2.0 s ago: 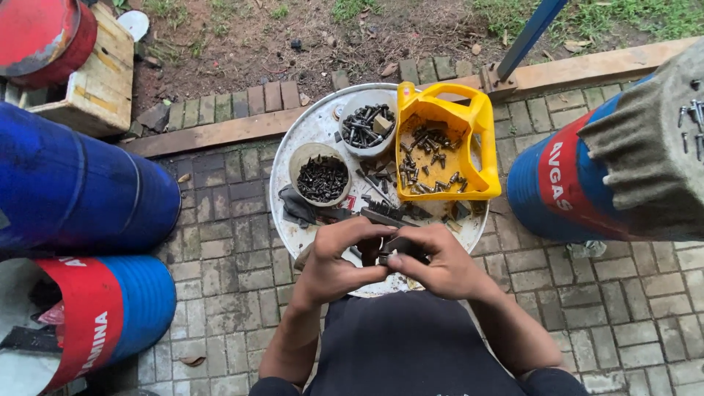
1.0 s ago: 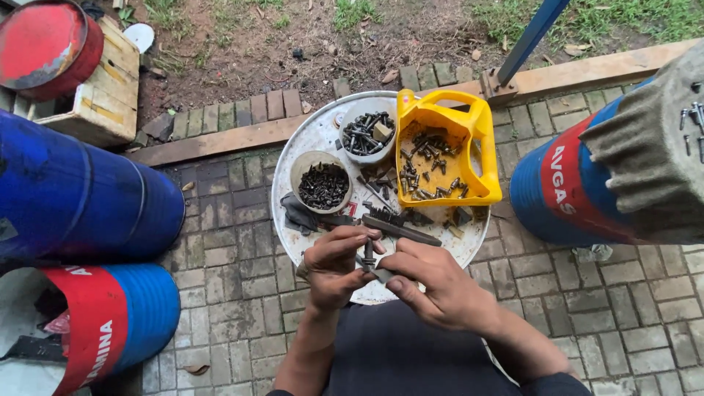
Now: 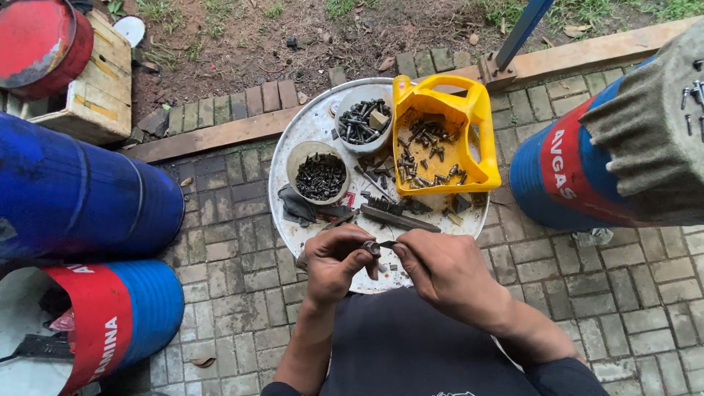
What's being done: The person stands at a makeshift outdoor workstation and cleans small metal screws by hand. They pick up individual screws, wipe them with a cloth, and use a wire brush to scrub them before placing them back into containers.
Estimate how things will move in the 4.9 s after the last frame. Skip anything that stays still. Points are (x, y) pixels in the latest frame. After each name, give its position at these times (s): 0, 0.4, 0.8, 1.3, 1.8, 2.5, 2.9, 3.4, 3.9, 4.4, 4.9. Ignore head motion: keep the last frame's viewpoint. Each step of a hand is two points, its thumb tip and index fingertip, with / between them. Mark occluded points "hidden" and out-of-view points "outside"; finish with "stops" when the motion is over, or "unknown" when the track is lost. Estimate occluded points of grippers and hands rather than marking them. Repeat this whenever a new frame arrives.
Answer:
dark metal bolt: (372, 247) (371, 245) (373, 248) (375, 243) (370, 244) (373, 256) (369, 259) (367, 257) (368, 259) (370, 260) (364, 265)
flat dark sandpaper strip: (387, 244) (386, 243) (388, 248) (390, 243) (382, 245) (384, 259) (379, 264) (378, 261) (380, 265) (381, 265) (375, 268)
left hand: (373, 255)/(372, 242) (369, 249)/(370, 243) (370, 250)/(370, 244) (371, 246)/(371, 240) (365, 249)/(366, 240) (362, 249)/(370, 247) (360, 255)/(363, 255) (357, 249)/(365, 252) (356, 251)/(369, 256) (360, 248)/(372, 254) (360, 243)/(365, 268)
right hand: (398, 246)/(397, 252) (397, 241)/(411, 260) (397, 240)/(414, 264) (403, 241)/(418, 264) (388, 237)/(399, 265) (392, 256)/(396, 269) (383, 259)/(381, 275) (385, 255)/(384, 272) (390, 261)/(387, 270) (389, 265)/(388, 269) (381, 271)/(399, 276)

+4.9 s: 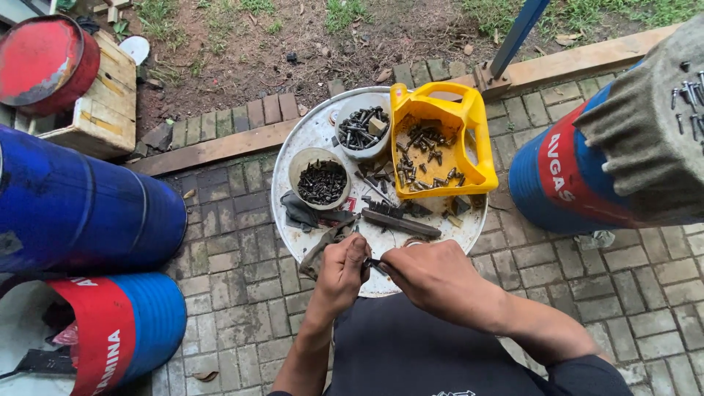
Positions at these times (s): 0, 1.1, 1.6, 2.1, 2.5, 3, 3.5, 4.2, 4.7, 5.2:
dark metal bolt: (366, 262) (366, 265) (368, 262) (363, 256) (369, 254) (375, 258) (380, 261) (381, 249) (346, 233) (344, 257)
flat dark sandpaper strip: (377, 264) (378, 266) (388, 262) (400, 257) (399, 253) (400, 255) (391, 253) (394, 244) (409, 215) hidden
left hand: (362, 240)/(368, 265) (370, 236)/(358, 268) (367, 234)/(356, 266) (359, 237)/(371, 250) (362, 251)/(367, 243) (373, 264)/(373, 252) (384, 264)/(382, 252) (385, 251)/(381, 241) (348, 235)/(344, 227) (355, 258)/(350, 246)
right hand: (383, 267)/(400, 272) (385, 266)/(400, 268) (393, 261)/(394, 271) (389, 263)/(383, 243) (389, 259)/(382, 245) (397, 255)/(388, 248) (399, 255)/(396, 253) (396, 243)/(391, 238) (408, 214)/(405, 207) (374, 235)/(375, 232)

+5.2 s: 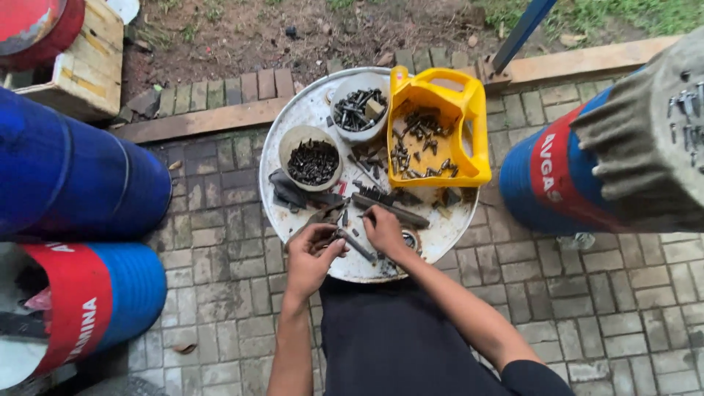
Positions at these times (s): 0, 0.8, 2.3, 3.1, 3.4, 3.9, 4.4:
dark metal bolt: (330, 239) (314, 225) (304, 231) (278, 207) (275, 205) (275, 216) (274, 218)
small gray sandpaper scrap: hidden (351, 228) (321, 222) (293, 209) (293, 206) (287, 216) (283, 220)
left hand: (341, 240)/(336, 229) (317, 228)/(316, 219) (304, 236)/(307, 225) (281, 208)/(282, 198) (280, 210)/(274, 199) (273, 216)/(277, 209) (274, 221)/(277, 211)
right hand: (362, 220)/(363, 216) (347, 222)/(356, 217) (325, 226)/(327, 217) (298, 209)/(296, 212) (301, 209)/(299, 210) (288, 221)/(289, 218) (284, 224)/(280, 216)

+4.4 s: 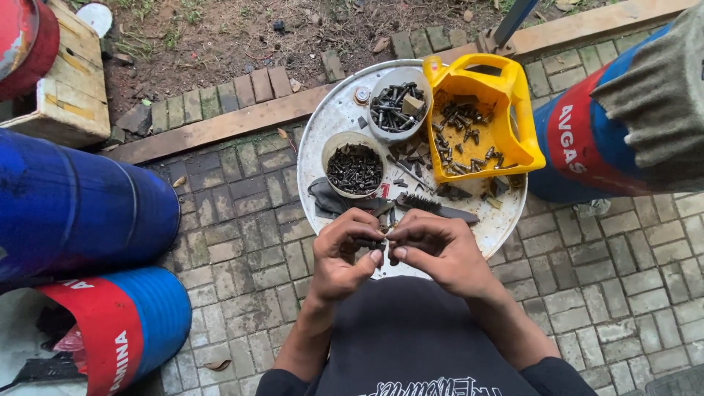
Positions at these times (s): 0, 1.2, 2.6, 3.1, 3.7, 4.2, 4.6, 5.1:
dark metal bolt: (378, 244) (380, 250) (380, 255) (376, 254) (381, 255) (386, 252) stops
left hand: (380, 247)/(380, 237) (390, 251)/(389, 243) (391, 256)/(392, 248) (387, 256)/(384, 247) (389, 254)/(387, 248) (394, 252)/(394, 246) (397, 254)/(394, 250) (398, 257)/(395, 248)
right hand: (393, 251)/(387, 242) (396, 245)/(391, 243) (395, 256)/(393, 259) (401, 241)/(397, 241) (397, 253)/(399, 255) (404, 245)/(405, 245) (405, 244)/(405, 245) (407, 251)/(407, 251)

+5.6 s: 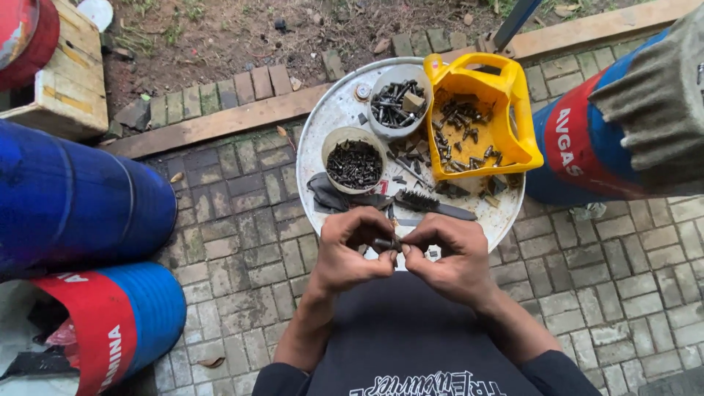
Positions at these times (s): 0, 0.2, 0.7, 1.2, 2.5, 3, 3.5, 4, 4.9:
dark metal bolt: (386, 244) (387, 247) (389, 246) (384, 250) (387, 249) (378, 254) (376, 249) (371, 246) (390, 253)
left hand: (396, 251)/(392, 233) (398, 252)/(392, 235) (398, 252)/(396, 234) (394, 256)/(390, 237) (388, 251)/(382, 240) (391, 261)/(381, 243) (386, 252)/(380, 237) (386, 252)/(378, 240) (395, 262)/(384, 252)
right hand: (402, 241)/(405, 244) (402, 241)/(406, 245) (404, 246)/(409, 252) (406, 247)/(406, 250) (404, 249)/(402, 246) (396, 251)/(397, 252) (393, 249)/(395, 258) (407, 240)/(401, 235) (402, 243)/(396, 236)

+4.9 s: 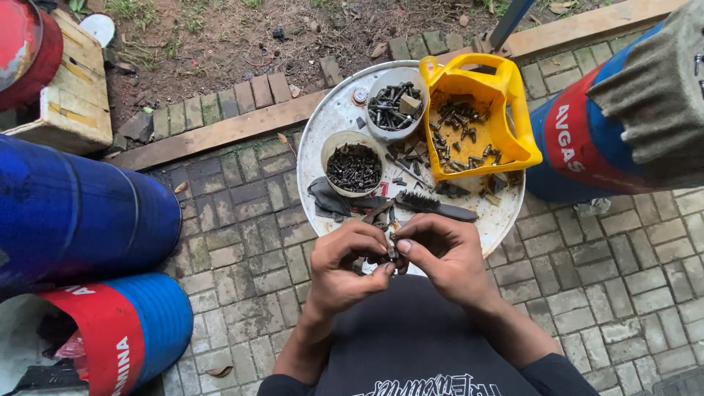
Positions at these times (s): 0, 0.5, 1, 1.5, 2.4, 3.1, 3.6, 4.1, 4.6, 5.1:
dark metal bolt: (391, 253) (383, 253) (376, 256) (375, 248) (376, 248) (379, 243) (380, 244) (382, 246) stops
small gray sandpaper scrap: (395, 242) (390, 249) (387, 250) (385, 246) (389, 251) (391, 249) (394, 253) (396, 257) stops
left hand: (395, 262)/(384, 252) (393, 258)/(385, 244) (394, 259)/(381, 249) (388, 253)/(380, 237) (374, 250)/(379, 241) (380, 246)/(385, 237) (379, 245)/(384, 238) (383, 247)/(388, 242) (379, 247)/(385, 241) (381, 241)/(390, 237)
right hand: (402, 243)/(396, 236) (394, 246)/(390, 239) (394, 246)/(394, 247) (390, 245)/(396, 240) (394, 250)/(396, 247) (396, 247)/(399, 248) (399, 247)/(402, 248) (400, 256)/(403, 257) (396, 254)/(403, 257) (402, 252)/(409, 255)

